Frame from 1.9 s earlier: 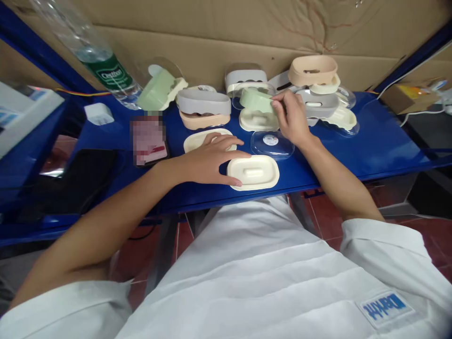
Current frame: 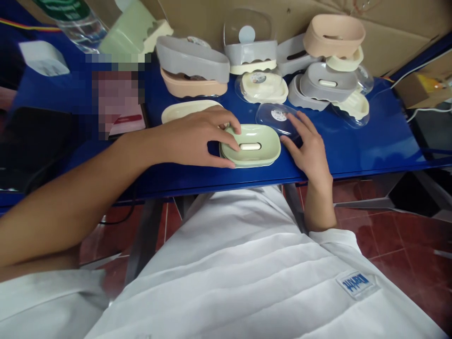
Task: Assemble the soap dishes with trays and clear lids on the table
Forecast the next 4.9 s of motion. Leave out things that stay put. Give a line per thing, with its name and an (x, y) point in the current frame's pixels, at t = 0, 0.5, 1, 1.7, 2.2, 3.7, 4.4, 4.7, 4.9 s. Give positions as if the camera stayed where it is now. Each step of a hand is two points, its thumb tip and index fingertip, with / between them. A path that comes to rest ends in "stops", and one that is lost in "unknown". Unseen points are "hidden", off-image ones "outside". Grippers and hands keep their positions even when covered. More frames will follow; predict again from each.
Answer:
green slotted soap tray: (250, 145) (252, 147) (248, 147) (247, 143) (351, 141) (411, 133) stops
cream soap dish base: (250, 153) (252, 152) (248, 153) (247, 148) (349, 146) hidden hidden hidden hidden
clear lid with sticker: (278, 119) (253, 138) (248, 141) (248, 137) (356, 136) (416, 127) stops
cream soap dish base: (189, 111) (189, 111) (189, 111) (189, 111) (209, 117) (218, 124) (231, 132) (228, 129) (226, 131)
gray slotted soap tray: (193, 59) (193, 59) (193, 59) (193, 59) (193, 59) (216, 55) (231, 113) (228, 117) (226, 118)
left hand: (240, 167)/(238, 153) (240, 167)/(253, 125) (238, 169)/(247, 132) (235, 162)/(247, 131) (230, 131)/(215, 131) (208, 88)/(200, 77) (222, 132)/(219, 125) (221, 140)/(215, 132) (223, 121)/(226, 113)
right hand: (281, 138)/(285, 115) (264, 163)/(261, 136) (262, 167)/(257, 140) (263, 163)/(259, 134) (352, 159)/(368, 138) (241, 135)/(235, 127) (244, 141)/(233, 117) (242, 138)/(230, 126) (242, 139)/(230, 127)

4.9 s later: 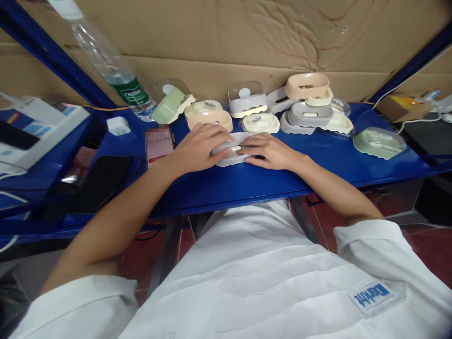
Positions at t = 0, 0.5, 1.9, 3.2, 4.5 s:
cream soap dish base: (232, 158) (236, 156) (242, 158) stops
gray slotted soap tray: (232, 149) (236, 149) (242, 151) (239, 152) (243, 141)
clear lid with sticker: (258, 121) (258, 121) (255, 124) (238, 146) (243, 136)
peach slotted soap tray: (210, 121) (219, 118) (212, 124) (212, 124) (214, 100)
cream soap dish base: (261, 124) (261, 124) (264, 133) (270, 132) (260, 119)
left hand: (230, 151)/(232, 145) (216, 132)/(218, 125) (233, 165)/(234, 160) (235, 159)/(238, 138) (212, 120)/(209, 109)
right hand: (246, 163)/(236, 155) (249, 151)/(239, 126) (257, 131)/(259, 121) (246, 166)/(233, 146) (262, 139)/(259, 131)

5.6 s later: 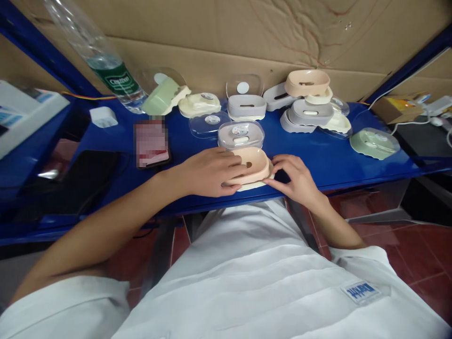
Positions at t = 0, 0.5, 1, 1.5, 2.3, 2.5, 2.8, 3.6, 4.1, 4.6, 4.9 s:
gray slotted soap tray: (241, 138) (241, 138) (241, 138) (241, 138) (241, 138) (241, 138) (241, 138) (241, 138) (229, 140) (195, 142) (195, 142)
clear lid with sticker: (241, 133) (241, 133) (241, 133) (241, 133) (241, 133) (241, 133) (241, 133) (241, 133) (229, 134) (194, 136) (194, 136)
peach slotted soap tray: (247, 166) (251, 166) (248, 170) (247, 169) (251, 171) (250, 170) (250, 171) (322, 146) (275, 137) (245, 138) (245, 138)
cream soap dish base: (254, 182) (254, 182) (248, 178) (248, 176) (251, 176) (250, 176) (250, 177) (321, 150) (275, 143) (246, 144) hidden
clear lid with sticker: (210, 124) (210, 124) (210, 124) (214, 121) (253, 166) (253, 165) (252, 166) (325, 141) (278, 132) (245, 131) (245, 131)
gray slotted soap tray: (246, 105) (246, 105) (246, 105) (246, 105) (246, 105) (246, 105) (246, 105) (246, 105) (246, 105) (246, 106) (252, 87)
left hand: (239, 182)/(246, 174) (243, 189)/(261, 173) (238, 185)/(249, 177) (217, 134)/(214, 116) (245, 187)/(247, 163) (243, 186)/(244, 165) (241, 189)/(244, 169) (241, 186)/(243, 157) (235, 176)/(229, 146) (234, 179)/(235, 152) (236, 181)/(235, 152)
right hand: (264, 184)/(267, 171) (264, 187)/(259, 167) (264, 187)/(253, 178) (265, 186)/(255, 175) (266, 187)/(265, 158) (266, 186)/(266, 158) (264, 190)/(261, 163) (326, 160)/(335, 141) (289, 153)/(286, 131) (255, 116)/(249, 104) (260, 109)/(258, 100)

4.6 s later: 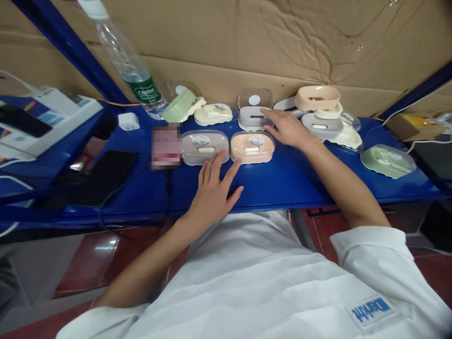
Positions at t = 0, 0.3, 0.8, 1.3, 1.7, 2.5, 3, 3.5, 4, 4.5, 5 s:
gray slotted soap tray: (255, 117) (262, 101) (251, 179) (237, 165) (241, 172) (248, 178) (246, 180) (246, 178) (241, 181) (241, 181) (245, 180)
cream soap dish base: (255, 128) (255, 128) (255, 128) (259, 109) (247, 195) (249, 187) stops
clear lid with sticker: (255, 99) (255, 99) (255, 99) (255, 99) (255, 99) (255, 99) (255, 99) (252, 114) (259, 175) (239, 178) (245, 175)
left hand: (239, 186)/(241, 160) (240, 189)/(241, 161) (245, 197)/(250, 193) (230, 191)/(233, 184) (233, 194)/(239, 187) (239, 198)/(246, 190) (238, 196)/(244, 193) (238, 195)/(244, 193) (237, 194)/(241, 184) (221, 182)/(234, 171) (240, 199)/(240, 165)
right hand: (263, 127)/(258, 115) (268, 121)/(267, 113) (273, 133)/(262, 130) (268, 126)/(269, 122) (262, 202)/(255, 197) (267, 195)/(260, 184) (275, 184)/(264, 172) (265, 122)/(264, 121) (283, 144)/(269, 153) (258, 207)/(250, 172) (261, 193)/(250, 174)

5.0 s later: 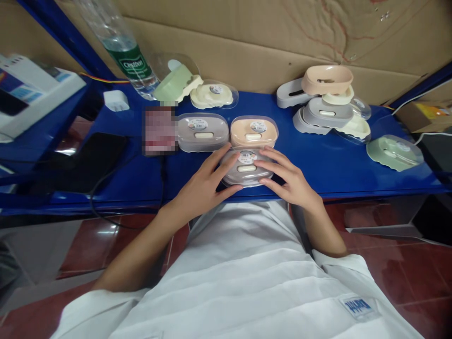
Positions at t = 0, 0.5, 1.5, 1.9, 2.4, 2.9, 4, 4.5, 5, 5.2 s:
gray slotted soap tray: (246, 169) (246, 169) (292, 166) (348, 153) stops
cream soap dish base: (246, 174) (247, 174) (291, 169) (335, 155) hidden hidden hidden hidden hidden hidden
clear lid with sticker: (246, 163) (246, 165) (295, 161) (350, 148) stops
gray slotted soap tray: (292, 93) (292, 93) (292, 93) (292, 93) (275, 96) (264, 69) (244, 171) (242, 171) (245, 173) (246, 174)
clear lid with sticker: (217, 92) (217, 92) (217, 92) (217, 92) (217, 92) (217, 92) (212, 92) (252, 79) (267, 89) (267, 90)
left hand: (239, 189)/(241, 152) (239, 187)/(245, 156) (240, 187)/(244, 158) (238, 186)/(241, 170) (238, 186)/(242, 171) (235, 182)/(238, 155) (238, 190)/(246, 180) (238, 190)/(247, 178) (241, 190)/(250, 180) (241, 190)/(250, 181)
right hand: (262, 183)/(251, 163) (260, 186)/(252, 167) (296, 181)/(304, 153) (335, 162)/(358, 129) (273, 105)/(275, 99) (272, 100)/(271, 93) (212, 112)/(214, 86) (250, 97)/(251, 73) (257, 101)/(256, 85) (232, 101)/(228, 92)

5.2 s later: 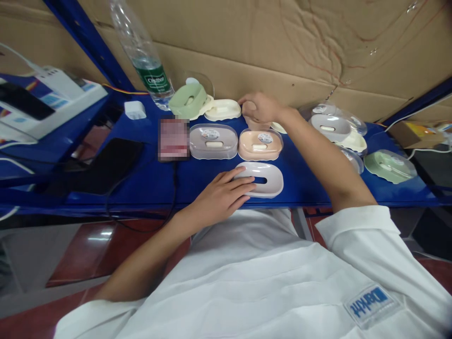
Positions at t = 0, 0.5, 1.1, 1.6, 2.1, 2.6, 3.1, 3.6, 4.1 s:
gray slotted soap tray: (258, 180) (259, 177) (256, 168) (259, 183) (260, 179) (257, 178) (259, 176) (257, 176) (258, 181)
cream soap dish base: (222, 110) (237, 112) (254, 193) (258, 191) (258, 186) (257, 184) (258, 183) (257, 183) (258, 187)
clear lid with sticker: (274, 106) (276, 107) (280, 109) (280, 109) (280, 109) (274, 102) (287, 113) (289, 99) (262, 177)
left hand: (248, 196)/(257, 188) (250, 195)/(257, 186) (244, 185)/(251, 176) (251, 205)/(257, 195) (248, 196)/(253, 188) (246, 194)/(256, 173) (246, 194)/(256, 174) (246, 193)/(246, 162) (250, 202)/(245, 158)
right hand: (241, 114)/(237, 106) (247, 114)/(246, 114) (264, 202)/(259, 198) (268, 200)/(260, 186) (294, 142)/(283, 131) (268, 102)/(278, 94) (267, 118)/(278, 112) (275, 114)/(283, 89) (265, 197)/(252, 172)

